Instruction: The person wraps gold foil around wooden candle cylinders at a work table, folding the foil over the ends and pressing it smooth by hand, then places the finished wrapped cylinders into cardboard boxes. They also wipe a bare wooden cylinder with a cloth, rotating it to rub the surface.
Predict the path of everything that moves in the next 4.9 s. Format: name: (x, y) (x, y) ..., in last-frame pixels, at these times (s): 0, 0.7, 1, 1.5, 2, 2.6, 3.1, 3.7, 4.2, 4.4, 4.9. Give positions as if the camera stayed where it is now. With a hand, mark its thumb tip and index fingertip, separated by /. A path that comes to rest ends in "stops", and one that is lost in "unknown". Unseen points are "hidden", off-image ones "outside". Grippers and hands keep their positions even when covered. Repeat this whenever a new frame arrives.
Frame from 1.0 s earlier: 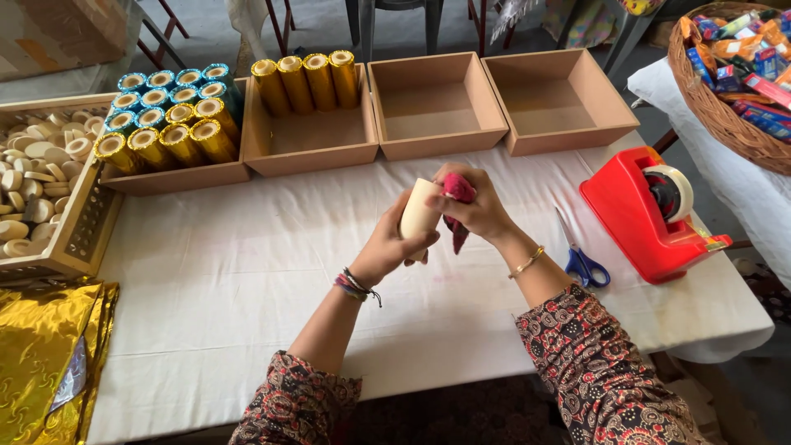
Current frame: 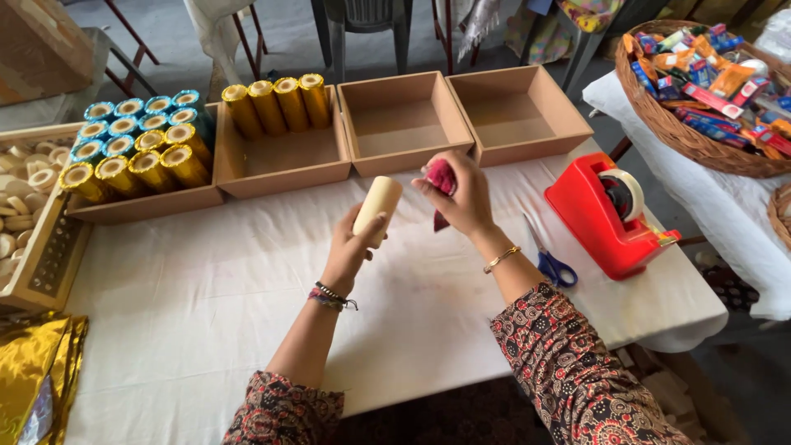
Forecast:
bare pale wooden cylinder: (376, 210) (375, 206) (378, 212) (350, 212) (391, 225) (374, 218) (366, 208) (370, 210) (377, 206) (362, 205) (375, 212)
red patterned cloth: (440, 184) (398, 216) (391, 237) (365, 237) (417, 209) (417, 215) (410, 219) (413, 213) stops
left hand: (383, 217)/(379, 205) (370, 215)/(379, 203) (374, 235)/(381, 205) (330, 208)/(357, 196) (412, 231)/(393, 202) (363, 207)/(372, 208) (343, 202)/(338, 192) (365, 210)/(351, 196) (386, 213)/(364, 189) (356, 204)/(341, 195) (388, 220)/(371, 198)
right hand: (413, 182)/(430, 170) (368, 245)/(388, 208) (366, 250)/(378, 225) (347, 282)/(344, 242) (395, 214)/(401, 206) (388, 226)/(400, 207) (390, 207)/(396, 200) (394, 196)/(399, 200) (402, 186)/(403, 191) (387, 212)/(394, 197) (397, 196)/(394, 192)

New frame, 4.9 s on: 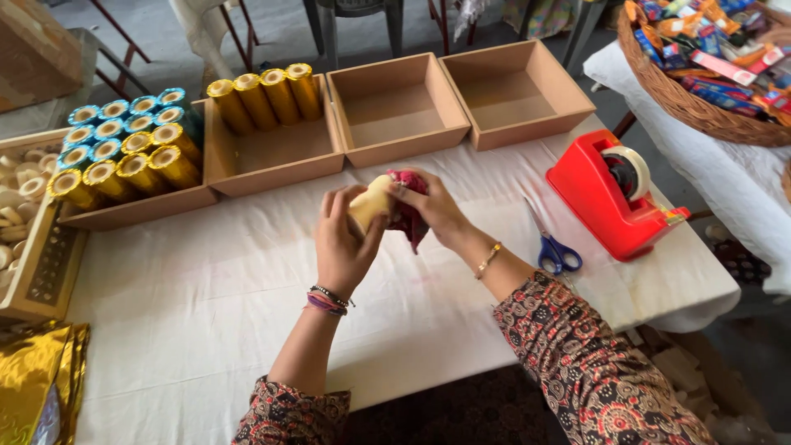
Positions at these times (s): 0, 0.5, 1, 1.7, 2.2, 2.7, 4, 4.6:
bare pale wooden cylinder: (370, 204) (353, 205) (364, 215) (365, 197) (361, 203) (360, 208) (381, 198) (390, 208)
red patterned cloth: (408, 203) (398, 206) (409, 206) (413, 201) (410, 210) (404, 215) (421, 195) (425, 193)
left hand: (382, 212)/(363, 191) (337, 197)/(339, 195) (353, 206)/(365, 202) (368, 203)/(350, 186) (342, 194)/(341, 191) (337, 192)/(350, 200) (392, 214)/(375, 190) (402, 216)/(382, 200)
right hand: (391, 186)/(389, 182) (372, 204)/(380, 183) (379, 219)/(391, 191) (392, 189)/(398, 181) (387, 202)/(394, 194) (377, 211)/(391, 199) (403, 169)/(405, 175) (402, 174)/(410, 181)

